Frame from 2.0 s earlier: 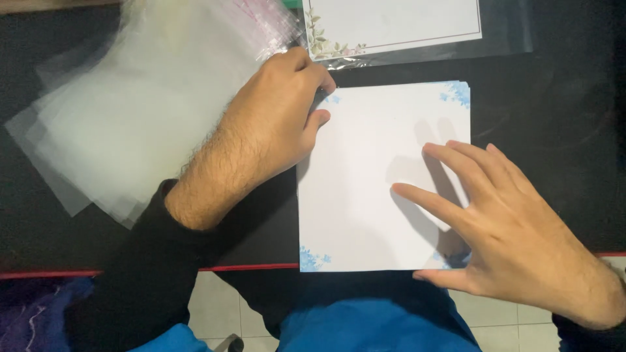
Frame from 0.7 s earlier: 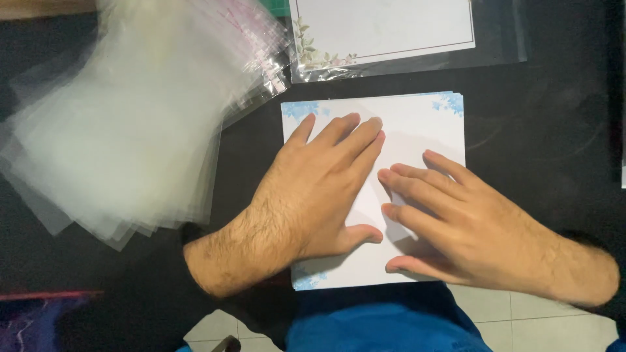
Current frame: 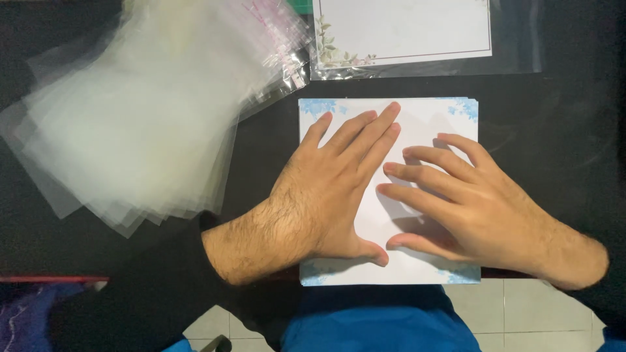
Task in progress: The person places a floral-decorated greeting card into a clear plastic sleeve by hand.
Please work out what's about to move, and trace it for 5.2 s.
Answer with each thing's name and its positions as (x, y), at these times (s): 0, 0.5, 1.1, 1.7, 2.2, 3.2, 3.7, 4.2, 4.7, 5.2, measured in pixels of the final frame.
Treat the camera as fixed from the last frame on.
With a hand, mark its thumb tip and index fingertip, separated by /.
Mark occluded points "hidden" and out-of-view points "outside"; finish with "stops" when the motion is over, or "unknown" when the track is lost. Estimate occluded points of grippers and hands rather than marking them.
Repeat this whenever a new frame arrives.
folded greeting card with green floral border: (403, 23) (403, 23) (403, 23) (403, 23) (403, 23) (403, 23) (403, 23) (415, 18) (431, 14) (401, 108)
clear plastic sleeve: (426, 29) (426, 29) (426, 29) (426, 29) (426, 29) (426, 29) (426, 29) (442, 21) (458, 14) (450, 105)
left hand: (390, 264)/(394, 124) (388, 264)/(391, 130) (384, 290)/(393, 133) (350, 285)/(396, 202) (338, 116)/(313, 73) (333, 302)/(338, 198) (383, 308)/(333, 185) (404, 4)/outside outside (411, 101)/(444, 21)
right hand: (386, 248)/(384, 188) (392, 209)/(394, 163) (400, 256)/(401, 148) (419, 209)/(426, 125) (478, 122)/(476, 90) (455, 309)/(473, 197) (475, 304)/(505, 203) (487, 209)/(498, 219) (493, 208)/(497, 214) (611, 190)/(603, 136)

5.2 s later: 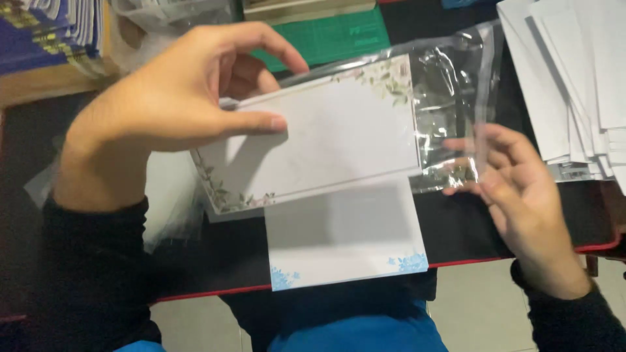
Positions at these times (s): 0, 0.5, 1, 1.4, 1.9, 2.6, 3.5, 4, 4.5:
folded greeting card with green floral border: (308, 135) (278, 223) (283, 212) (285, 220) (277, 214) (296, 225) hidden hidden (387, 177)
clear plastic sleeve: (350, 127) (311, 214) (315, 202) (318, 211) (313, 207) (329, 219) (171, 154) (166, 159) hidden
left hand: (289, 129)/(302, 77) (257, 217)/(276, 189) (259, 209)/(275, 180) (260, 218)/(280, 189) (263, 206)/(273, 179) (273, 222)/(287, 192) (140, 163)/(119, 153) (162, 168)/(155, 159) (287, 238)/(275, 163)
right hand: (481, 172)/(475, 133) (391, 196)/(412, 153) (396, 195)/(398, 182) (402, 190)/(426, 165) (411, 204)/(410, 151) (392, 218)/(385, 203) unknown

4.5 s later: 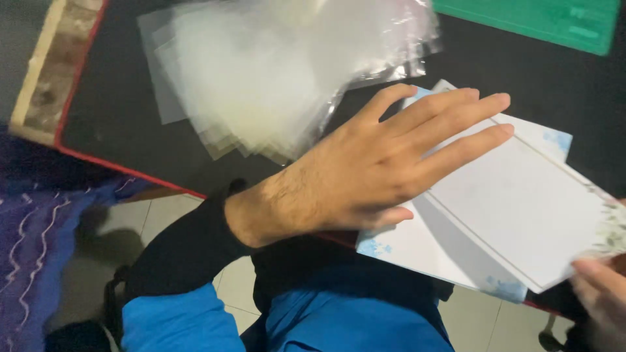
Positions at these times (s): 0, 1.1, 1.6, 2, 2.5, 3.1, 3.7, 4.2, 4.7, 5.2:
folded greeting card with green floral border: (514, 191) (591, 246) (575, 251) (557, 233) (541, 231) (484, 198) (477, 195) (471, 194) stops
left hand: (408, 208)/(495, 128) (489, 301)/(509, 168) (529, 344)/(517, 175) (565, 313)/(527, 191) (534, 265)/(515, 197) (411, 197)/(402, 134) (450, 153)/(438, 83) (438, 129)/(426, 96) (482, 135)/(493, 86) (488, 135)/(500, 110)

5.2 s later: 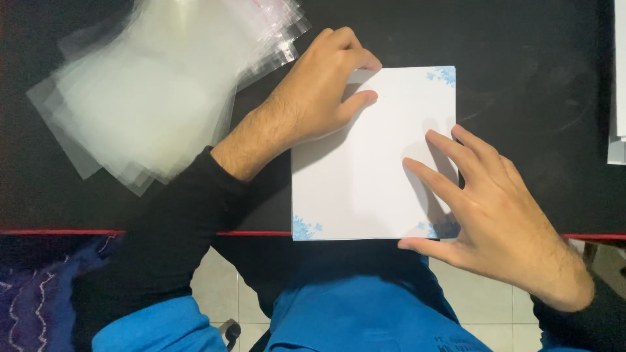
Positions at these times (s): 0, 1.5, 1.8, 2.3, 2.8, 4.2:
left hand: (375, 96)/(377, 70) (288, 231)/(318, 177) (337, 239)/(339, 183) (340, 225)/(348, 196) (289, 134)/(272, 87) (327, 137)/(304, 95)
right hand: (409, 253)/(409, 159) (409, 252)/(406, 166) (406, 251)/(405, 166) (407, 251)/(405, 164) (501, 114)/(473, 79) (510, 105)/(465, 75)

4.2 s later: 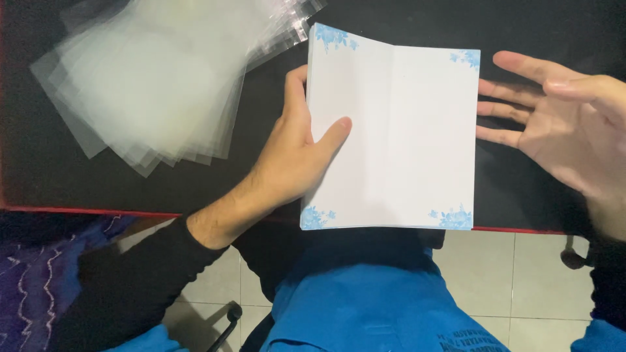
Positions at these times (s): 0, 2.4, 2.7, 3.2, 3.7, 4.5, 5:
stack of white cards with blue floral corners: (390, 137) (351, 132) (355, 135) (358, 141) (359, 132) (366, 132) (359, 138)
folded greeting card with green floral border: (390, 137) (350, 130) (354, 134) (358, 140) (358, 131) (367, 130) (358, 138)
pile of clear plastic sleeves: (168, 68) hidden hidden hidden (237, 139) (253, 151) (248, 134)
right hand: (544, 90)/(493, 57) (402, 145)/(393, 100) (409, 145)/(397, 104) (412, 146)/(398, 103) (416, 138)/(400, 88) (413, 136)/(404, 97) (419, 137)/(404, 90)

